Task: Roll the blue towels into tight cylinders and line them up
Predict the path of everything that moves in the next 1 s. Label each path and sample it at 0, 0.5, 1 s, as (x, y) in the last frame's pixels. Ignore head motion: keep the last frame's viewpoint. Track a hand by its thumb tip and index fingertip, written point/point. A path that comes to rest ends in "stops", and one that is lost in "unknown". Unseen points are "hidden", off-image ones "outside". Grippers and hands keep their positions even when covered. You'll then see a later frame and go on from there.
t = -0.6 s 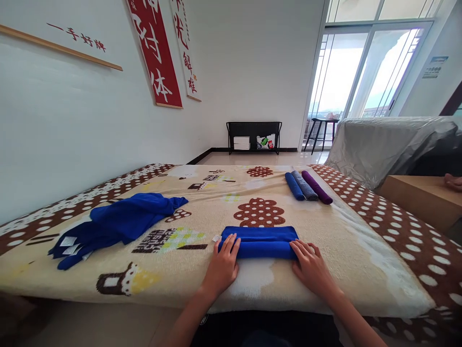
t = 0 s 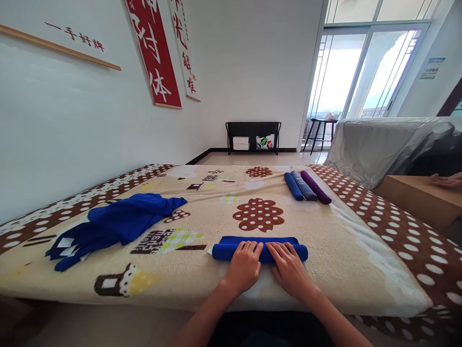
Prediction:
left hand: (255, 259)/(262, 244) (230, 259)/(237, 244) (259, 249)/(263, 233)
right hand: (279, 261)/(268, 245) (295, 259)/(290, 243) (269, 247)/(263, 232)

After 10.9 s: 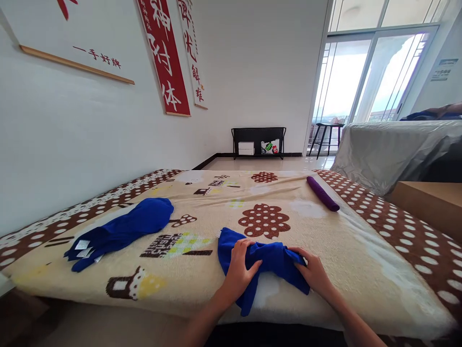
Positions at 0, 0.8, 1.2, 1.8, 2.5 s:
blue towel: (263, 260) (274, 257) (272, 261) (254, 265) (239, 259)
left hand: (261, 259)/(258, 244) (228, 283)/(238, 276) (223, 283)/(232, 282) (201, 251)/(210, 249) (270, 278)/(271, 263)
right hand: (291, 260)/(285, 250) (313, 242)/(307, 242) (312, 251)/(313, 252) (317, 258)/(314, 253) (283, 266)/(276, 264)

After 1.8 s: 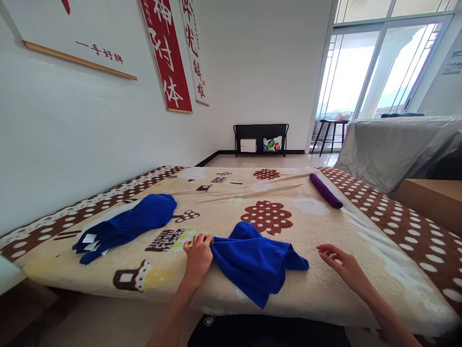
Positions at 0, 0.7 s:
blue towel: (256, 260) (242, 255)
left hand: (205, 246)/(213, 244) (272, 274)/(274, 259)
right hand: (321, 255)/(317, 250) (285, 262)/(279, 260)

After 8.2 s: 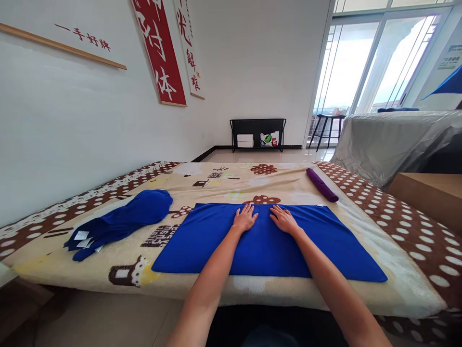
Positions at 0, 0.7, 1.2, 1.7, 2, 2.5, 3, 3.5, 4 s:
left hand: (257, 218)/(255, 209) (226, 212)/(223, 206) (254, 217)/(251, 208) (209, 213)/(205, 207) (251, 216)/(248, 207) (235, 213)/(232, 205) (204, 212)/(200, 206) (247, 211)/(243, 204) (236, 214)/(234, 206)
right hand: (270, 219)/(270, 210) (303, 215)/(306, 207) (284, 217)/(286, 208) (323, 217)/(328, 210) (281, 215)/(283, 207) (294, 215)/(295, 207) (317, 214)/(320, 207) (276, 212)/(278, 204) (288, 216)/(289, 207)

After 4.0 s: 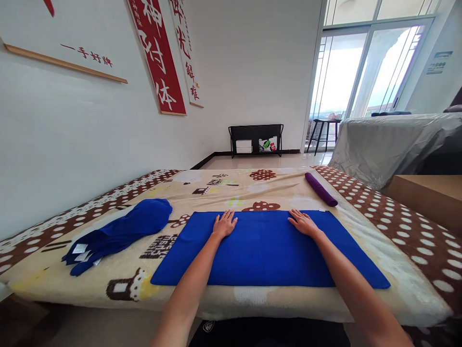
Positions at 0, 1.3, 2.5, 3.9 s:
left hand: (236, 222)/(234, 214) (204, 222)/(200, 215) (253, 224)/(250, 215) (257, 236)/(254, 224)
right hand: (289, 223)/(288, 214) (318, 222)/(320, 214) (268, 225)/(268, 215) (283, 233)/(283, 222)

